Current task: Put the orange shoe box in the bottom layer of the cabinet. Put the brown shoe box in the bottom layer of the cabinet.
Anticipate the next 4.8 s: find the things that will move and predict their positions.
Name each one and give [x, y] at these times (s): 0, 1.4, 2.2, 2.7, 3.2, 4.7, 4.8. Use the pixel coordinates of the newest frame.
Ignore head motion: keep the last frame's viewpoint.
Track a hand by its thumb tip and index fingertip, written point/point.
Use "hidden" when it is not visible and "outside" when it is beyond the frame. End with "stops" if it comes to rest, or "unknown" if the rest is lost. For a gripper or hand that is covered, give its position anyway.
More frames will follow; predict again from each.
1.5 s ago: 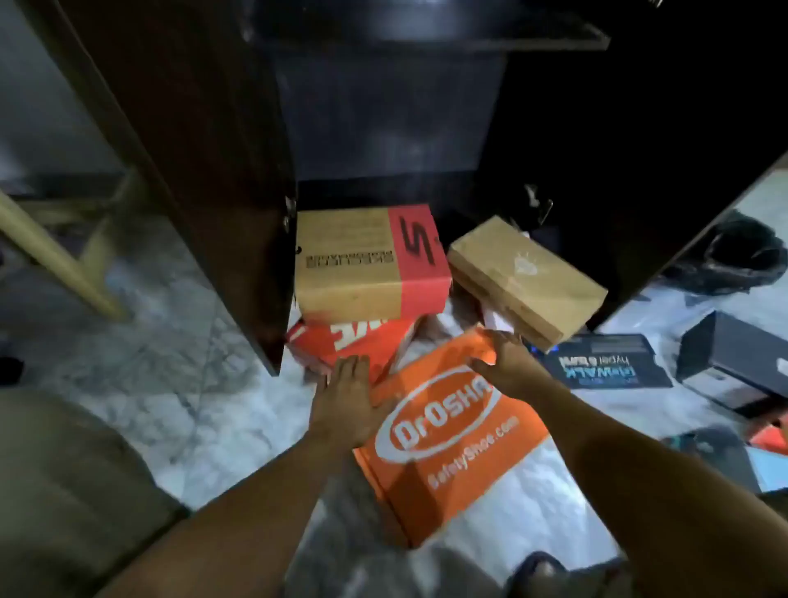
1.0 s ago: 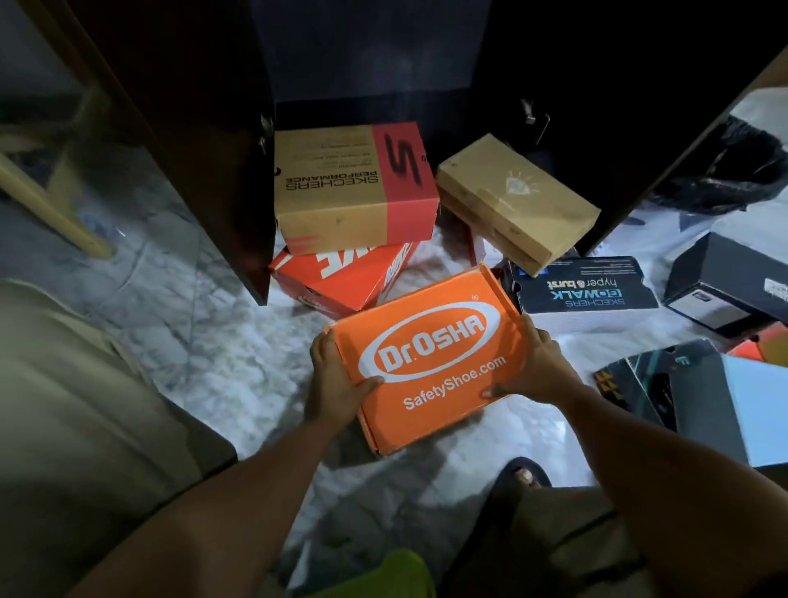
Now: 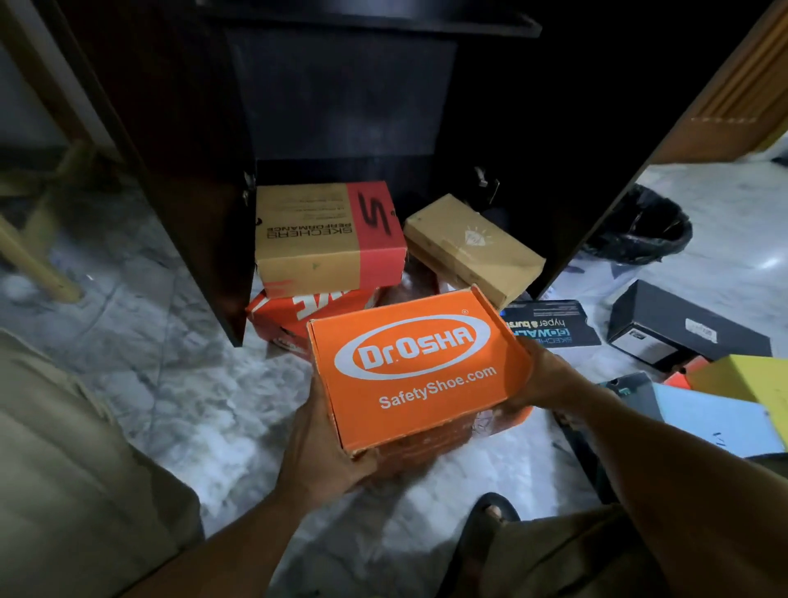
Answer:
orange Dr.Osha shoe box: [416, 376] [361, 102] [325, 148] [327, 155] [323, 151] [321, 176] [321, 176]
brown and red Skechers shoe box: [329, 234] [329, 234] [329, 234] [329, 234] [329, 234] [333, 192] [334, 167]
left hand: [388, 448]/[337, 364] [322, 129]/[286, 76] [285, 165]/[276, 157] [269, 166]/[262, 161] [278, 158]/[250, 139] [304, 230]/[254, 199] [302, 209]/[248, 169]
right hand: [496, 412]/[502, 349] [409, 125]/[435, 95] [373, 174]/[380, 163] [377, 167]/[385, 159] [378, 159]/[400, 144] [367, 239]/[395, 197] [372, 221]/[402, 179]

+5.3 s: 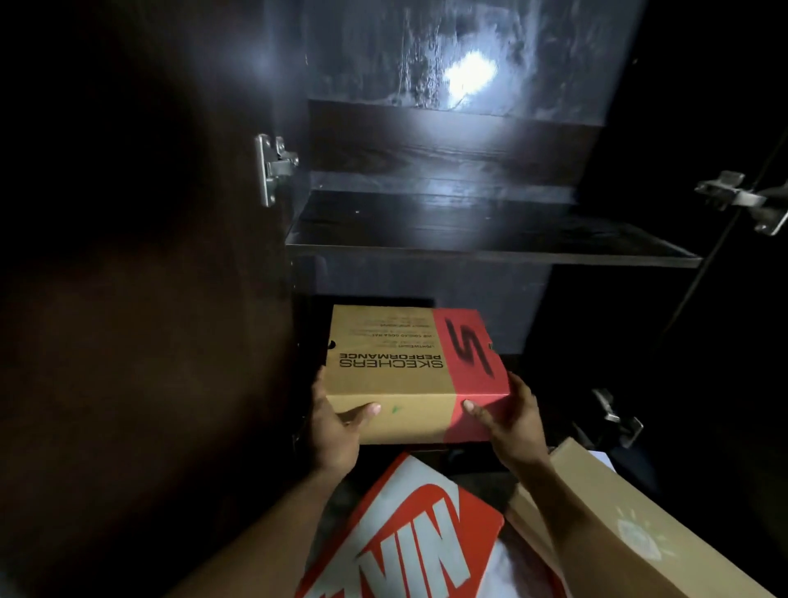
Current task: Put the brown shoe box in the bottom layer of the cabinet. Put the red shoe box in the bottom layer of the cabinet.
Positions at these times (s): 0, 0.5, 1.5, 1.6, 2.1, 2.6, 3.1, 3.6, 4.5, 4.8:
brown and red Skechers shoe box: [415, 372] [400, 335] [417, 352] stops
red Nike shoe box: [406, 539] [406, 539] outside outside outside outside [450, 485] [442, 333] [399, 305] [396, 304]
left hand: [376, 409]/[326, 369] [365, 372]/[337, 358] outside outside outside outside outside/[301, 533] [382, 359]/[322, 324] [367, 323]/[320, 284] [372, 321]/[330, 281]
right hand: [465, 409]/[498, 374] [445, 371]/[485, 340] outside/[468, 520] outside/[484, 548] outside outside outside/[620, 506] [513, 366]/[560, 334] [446, 316]/[488, 290] [446, 322]/[482, 283]

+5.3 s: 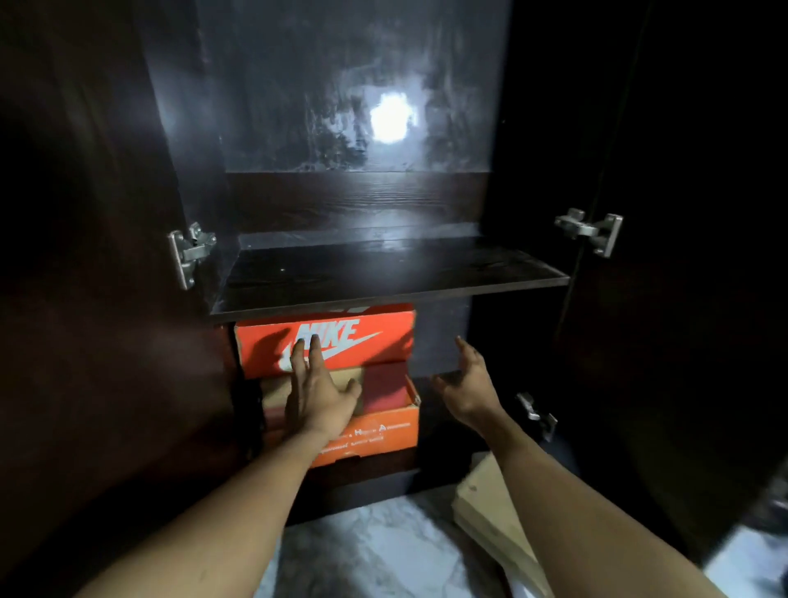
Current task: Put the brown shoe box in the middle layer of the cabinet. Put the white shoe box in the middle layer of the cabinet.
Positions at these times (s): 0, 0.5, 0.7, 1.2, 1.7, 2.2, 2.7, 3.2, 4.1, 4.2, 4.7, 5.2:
brown shoe box with diamond logo: [495, 518] [495, 518] [556, 538] [553, 531] [551, 481] [547, 285] [500, 270] [495, 255] [495, 240] stops
white and red Skechers shoe box: outside outside outside outside outside outside outside outside outside outside outside [541, 532]
left hand: [355, 377]/[313, 332] [481, 473]/[440, 404] [518, 521]/[456, 440] [506, 556]/[466, 466] [512, 514]/[483, 432] [489, 299]/[443, 226] [447, 249]/[414, 219] [518, 262]/[463, 219] [510, 278]/[483, 244] [520, 298]/[495, 262] [532, 489]/[521, 434] [500, 532]/[493, 469]
right hand: [423, 377]/[455, 348] [574, 519]/[623, 486] [579, 552]/[666, 543] outside/[656, 568] [588, 570]/[685, 519] [588, 335]/[720, 280] [513, 278]/[584, 251] [538, 245]/[556, 248] [567, 290]/[586, 269] [589, 320]/[612, 298] [607, 567]/[637, 556] outside/[597, 596]

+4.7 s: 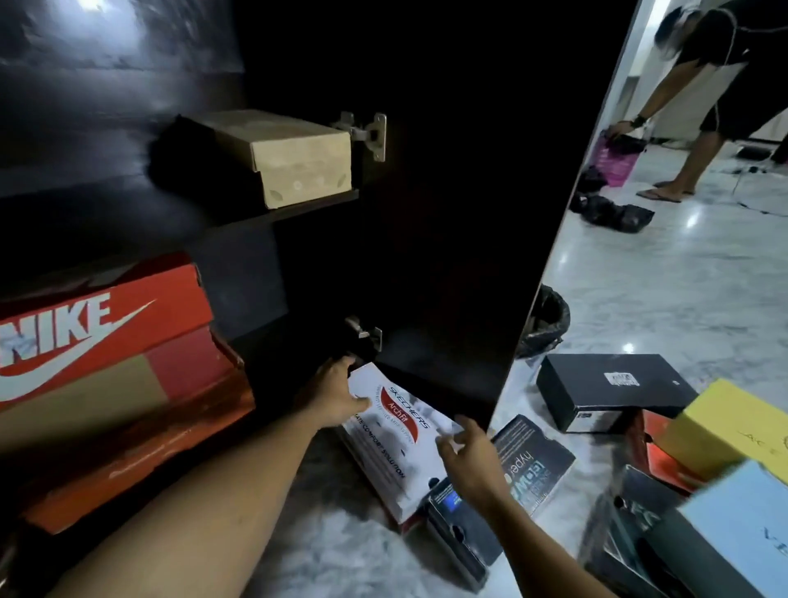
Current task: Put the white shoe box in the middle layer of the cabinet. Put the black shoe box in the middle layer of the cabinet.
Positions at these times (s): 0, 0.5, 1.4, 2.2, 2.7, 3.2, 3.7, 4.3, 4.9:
white and red Skechers shoe box: [394, 438] [388, 431] [366, 457] [370, 238] [301, 92] [279, 75] [265, 80] [254, 58] [281, 79]
left hand: [370, 403]/[352, 358] [356, 449]/[339, 396] [333, 507]/[306, 468] [295, 287]/[235, 207] [225, 68]/[166, 38] [311, 109]/[235, 56] [278, 113]/[224, 70] [291, 107]/[254, 72] [512, 402]/[478, 367]
right hand: [437, 437]/[456, 417] [387, 496]/[437, 458] [407, 490]/[446, 432] [442, 301]/[517, 220] [360, 114]/[435, 74] [329, 89]/[373, 62] [318, 112]/[329, 65] [367, 109]/[371, 74] [610, 375]/[621, 340]

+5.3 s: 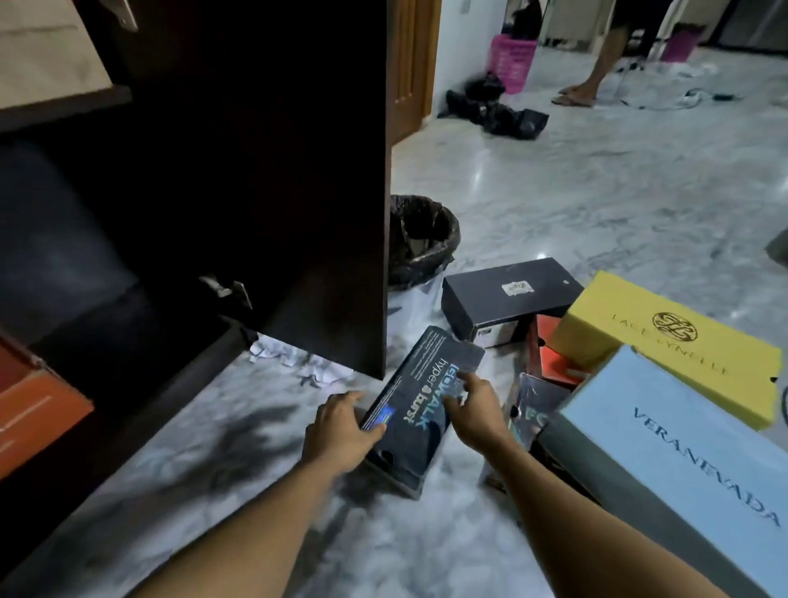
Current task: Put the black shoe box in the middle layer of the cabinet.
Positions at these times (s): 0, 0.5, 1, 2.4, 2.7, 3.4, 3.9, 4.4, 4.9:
black Skechers GoWalk shoe box: [419, 407] [428, 435] [424, 467] [249, 367] outside hidden outside outside outside
left hand: [386, 422]/[365, 392] [406, 521]/[413, 499] [388, 446]/[391, 411] [209, 428]/[132, 345] outside unknown
right hand: [445, 394]/[457, 373] [419, 445]/[455, 432] [400, 504]/[449, 455] [315, 423]/[358, 340] [92, 133]/outside outside unknown

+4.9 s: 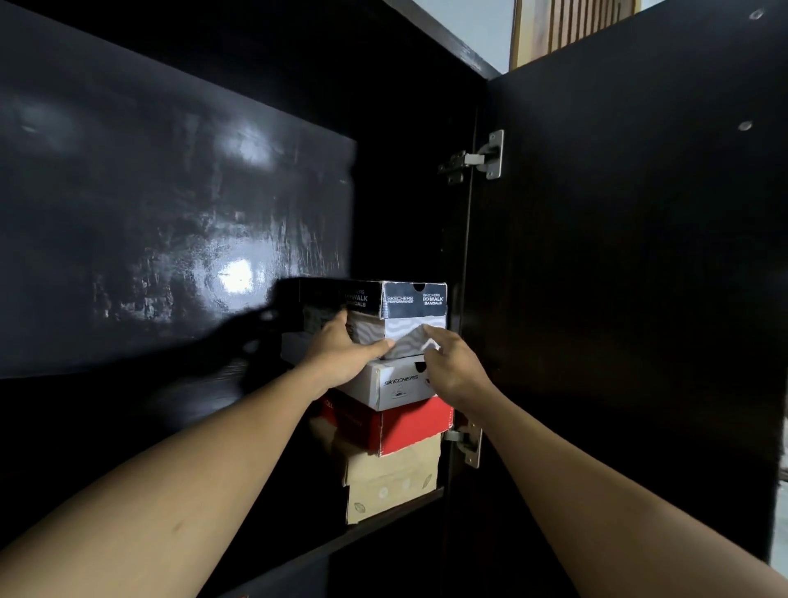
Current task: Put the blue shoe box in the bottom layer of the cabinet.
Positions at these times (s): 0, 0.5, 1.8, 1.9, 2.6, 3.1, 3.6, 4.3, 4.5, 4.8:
light blue Veranevada shoe box: hidden hidden hidden hidden hidden hidden outside [89, 564] [81, 550] [62, 527]
left hand: [395, 341]/[350, 313] [463, 356]/[410, 308] unknown
right hand: [434, 349]/[424, 325] [570, 387]/[582, 351] unknown

